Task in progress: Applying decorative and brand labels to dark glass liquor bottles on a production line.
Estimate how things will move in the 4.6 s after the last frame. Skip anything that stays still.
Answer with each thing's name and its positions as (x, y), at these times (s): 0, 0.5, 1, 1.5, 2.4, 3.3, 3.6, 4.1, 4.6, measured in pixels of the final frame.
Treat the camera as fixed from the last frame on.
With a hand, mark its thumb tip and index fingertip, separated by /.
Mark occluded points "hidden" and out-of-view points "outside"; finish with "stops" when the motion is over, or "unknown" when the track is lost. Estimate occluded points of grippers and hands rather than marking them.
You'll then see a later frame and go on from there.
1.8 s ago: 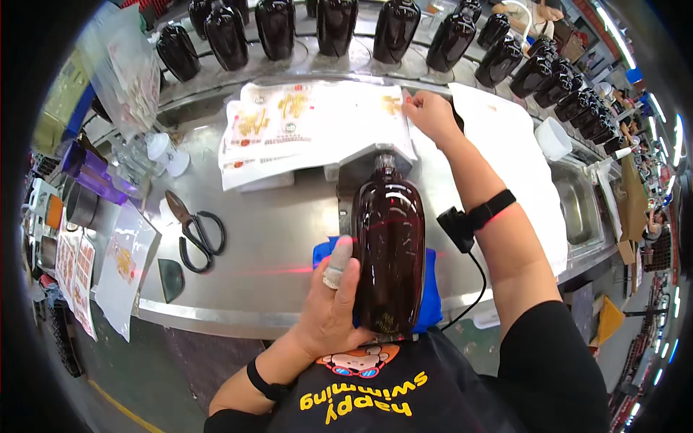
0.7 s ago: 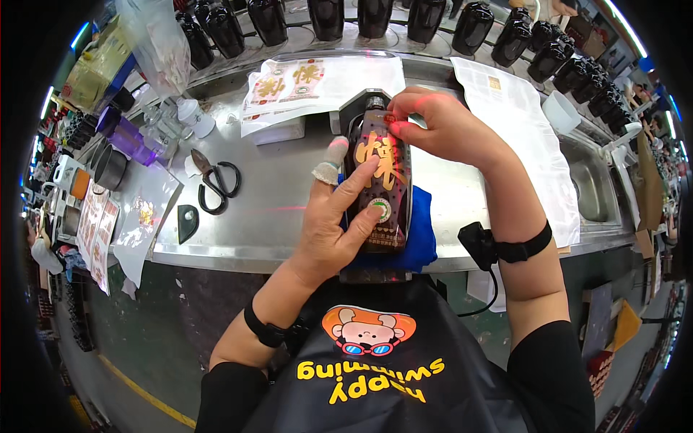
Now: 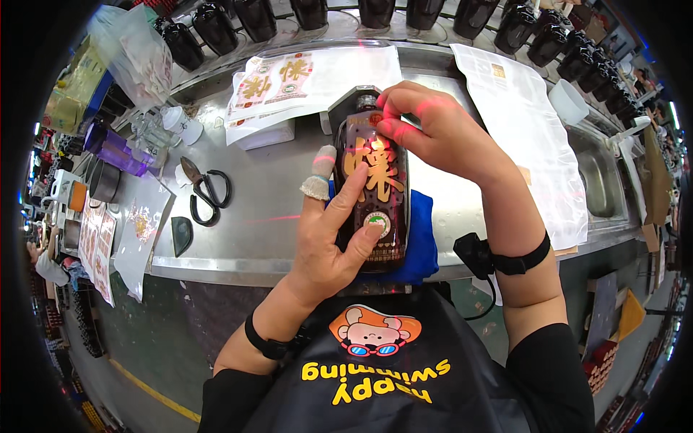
left hand: (379, 224)/(364, 167) (375, 219)/(362, 162) (368, 198)/(360, 146) (369, 199)/(358, 147) (373, 202)/(364, 151) (370, 242)/(354, 152) (367, 213)/(362, 152) (373, 223)/(361, 152) (376, 253)/(354, 153)
right hand: (385, 126)/(393, 118) (402, 117)/(402, 107) (389, 186)/(388, 144) (388, 184)/(387, 140) (388, 191)/(378, 146) (389, 230)/(407, 145) (394, 186)/(404, 143) (397, 199)/(403, 145) (392, 254)/(410, 149)

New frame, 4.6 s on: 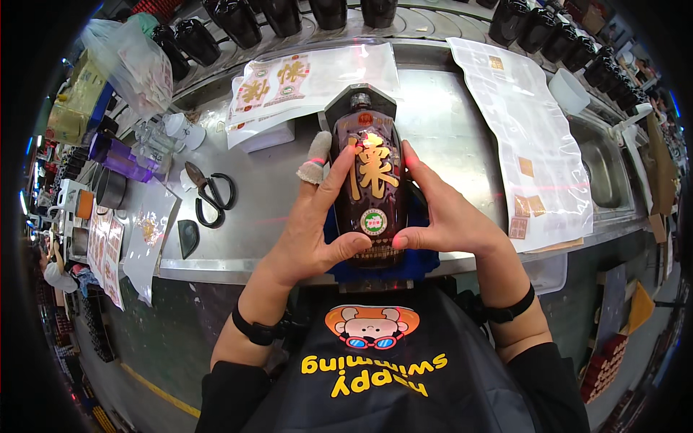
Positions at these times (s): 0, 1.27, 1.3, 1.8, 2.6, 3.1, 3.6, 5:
green plastic squeegee: hidden (416, 157) (415, 156) (408, 133) (405, 137) (405, 137) (404, 137) (414, 126)
left hand: (374, 248)/(349, 151) (363, 195)/(358, 144) (362, 191)/(356, 142) (345, 125)/(343, 116) (339, 130)/(341, 117) (344, 136)/(341, 119) (348, 137)/(343, 118) (354, 130)/(349, 128)
right hand: (392, 250)/(407, 145) (384, 168)/(400, 118) (385, 163)/(400, 118) (384, 129)/(381, 119) (386, 132)/(380, 120) (380, 142)/(379, 122) (376, 144)/(380, 121) (391, 124)/(392, 119)

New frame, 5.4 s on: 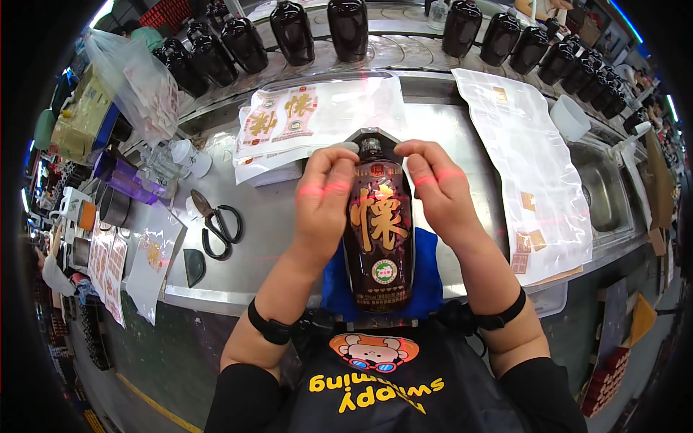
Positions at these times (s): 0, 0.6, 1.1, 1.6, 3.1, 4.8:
green plastic squeegee: (420, 179) (416, 187) (416, 186) (416, 187) hidden (383, 185)
left hand: (352, 172)/(350, 155) (368, 196)/(354, 159) (366, 200)/(354, 160) (366, 201)/(353, 159) (377, 296)/(330, 190) (346, 257)/(317, 192)
right hand: (402, 165)/(397, 155) (390, 195)/(394, 163) (395, 190)/(394, 164) (391, 192)/(393, 159) (398, 288)/(412, 191) (398, 203)/(388, 178)

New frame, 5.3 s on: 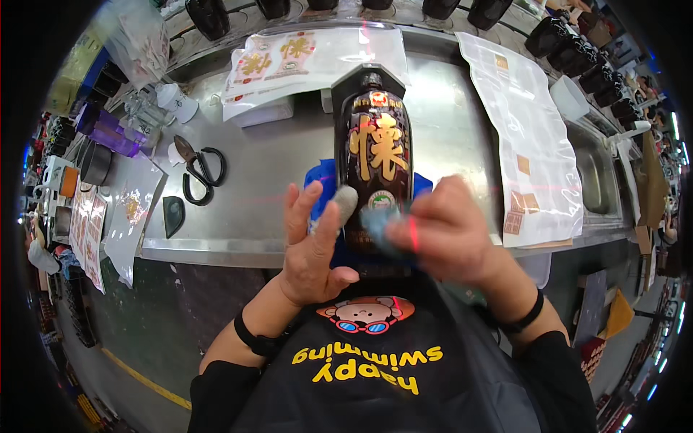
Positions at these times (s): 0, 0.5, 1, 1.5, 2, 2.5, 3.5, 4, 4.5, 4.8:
green plastic squeegee: (381, 226) (444, 215) (426, 225) (416, 219) (400, 271) (428, 206) (414, 168) (437, 134) (422, 108) hidden
left hand: (355, 274)/(327, 194) (357, 217)/(326, 156) (373, 253)/(351, 183) (355, 244)/(336, 197) (353, 239)/(330, 192) (380, 268)/(387, 210) (377, 153)/(388, 113) (363, 110)/(363, 94) (366, 96)/(364, 94) (361, 100)/(361, 93)
right hand: (413, 235)/(404, 219) (444, 219)/(446, 204) (423, 222)/(428, 205) (419, 210)/(419, 206) (406, 275)/(407, 267) (429, 201)/(428, 194) (411, 172)/(412, 161) (434, 111)/(428, 115) (429, 145)/(408, 97) (418, 151)/(394, 107)

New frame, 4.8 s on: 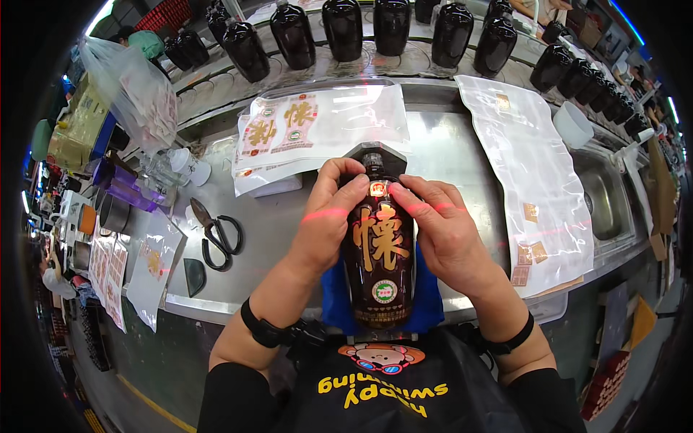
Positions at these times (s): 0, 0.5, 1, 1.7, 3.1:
left hand: (363, 180)/(364, 169) (379, 188)/(365, 169) (362, 175)/(362, 170) (347, 179)/(356, 170) (355, 254)/(325, 175)
right hand: (422, 224)/(394, 188) (424, 226)/(404, 186) (422, 224)/(393, 184) (427, 218)/(410, 183) (382, 154)/(391, 140)

